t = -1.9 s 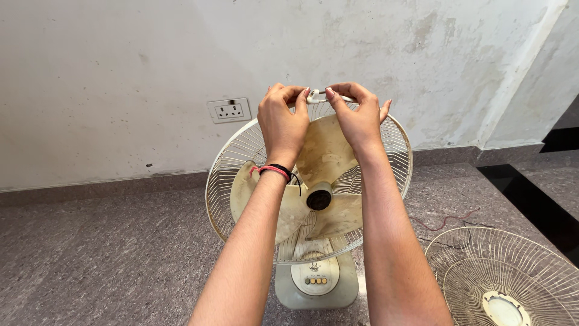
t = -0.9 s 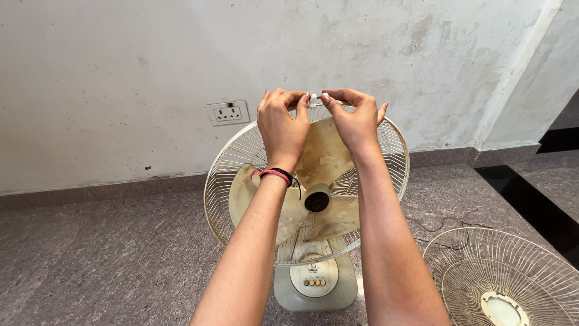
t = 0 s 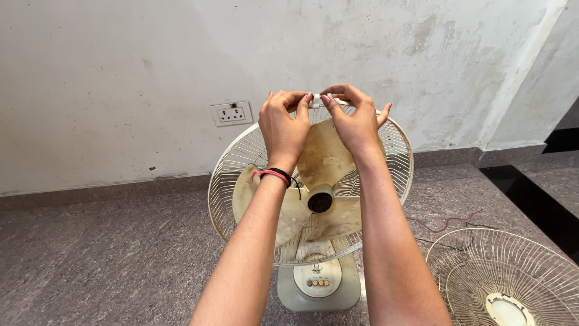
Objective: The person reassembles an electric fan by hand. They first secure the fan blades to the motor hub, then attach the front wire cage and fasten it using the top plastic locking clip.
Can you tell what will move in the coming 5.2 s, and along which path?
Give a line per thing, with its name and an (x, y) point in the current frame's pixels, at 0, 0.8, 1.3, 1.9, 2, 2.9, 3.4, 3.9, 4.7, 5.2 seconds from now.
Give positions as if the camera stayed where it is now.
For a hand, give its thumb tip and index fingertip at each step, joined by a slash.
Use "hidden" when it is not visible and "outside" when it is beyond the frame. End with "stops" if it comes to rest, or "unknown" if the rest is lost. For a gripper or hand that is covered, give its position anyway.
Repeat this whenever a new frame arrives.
left hand: (306, 96)/(310, 100) (314, 94)/(316, 98) (310, 93)/(313, 96) (317, 91)/(318, 94) (317, 90)/(318, 93) (315, 90)/(319, 92) (303, 87)/(308, 89) (310, 98)/(313, 98) (315, 104)/(315, 99) (321, 107)/(317, 103)

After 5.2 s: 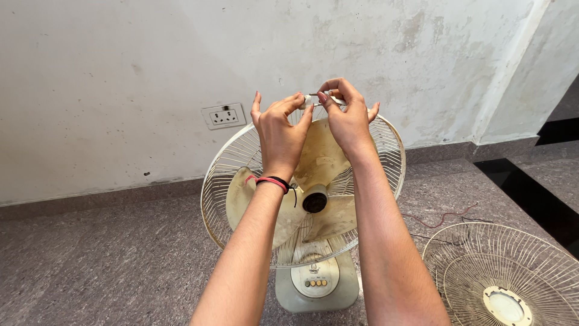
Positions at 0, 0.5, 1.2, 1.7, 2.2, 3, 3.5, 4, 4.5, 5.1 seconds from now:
left hand: (311, 106)/(307, 102) (308, 108)/(305, 99) (319, 105)/(309, 102) (315, 95)/(309, 103) (303, 91)/(303, 102) (304, 90)/(306, 103) (314, 105)/(307, 98) (308, 110)/(306, 95) stops

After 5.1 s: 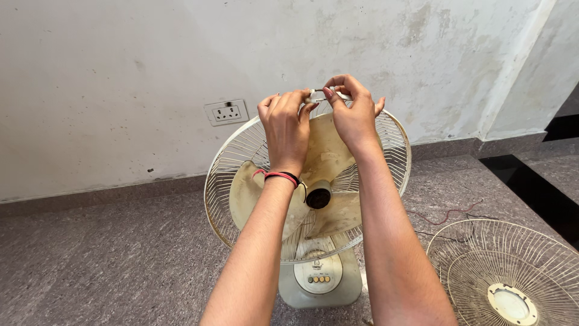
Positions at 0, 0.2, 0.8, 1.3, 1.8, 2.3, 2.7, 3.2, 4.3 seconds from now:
left hand: (311, 103)/(308, 94) (318, 104)/(307, 94) (306, 86)/(311, 93) (307, 81)/(310, 82) (311, 79)/(314, 84) (318, 78)/(314, 90) (317, 77)/(314, 90) (316, 103)/(311, 83) (306, 103)/(312, 85)

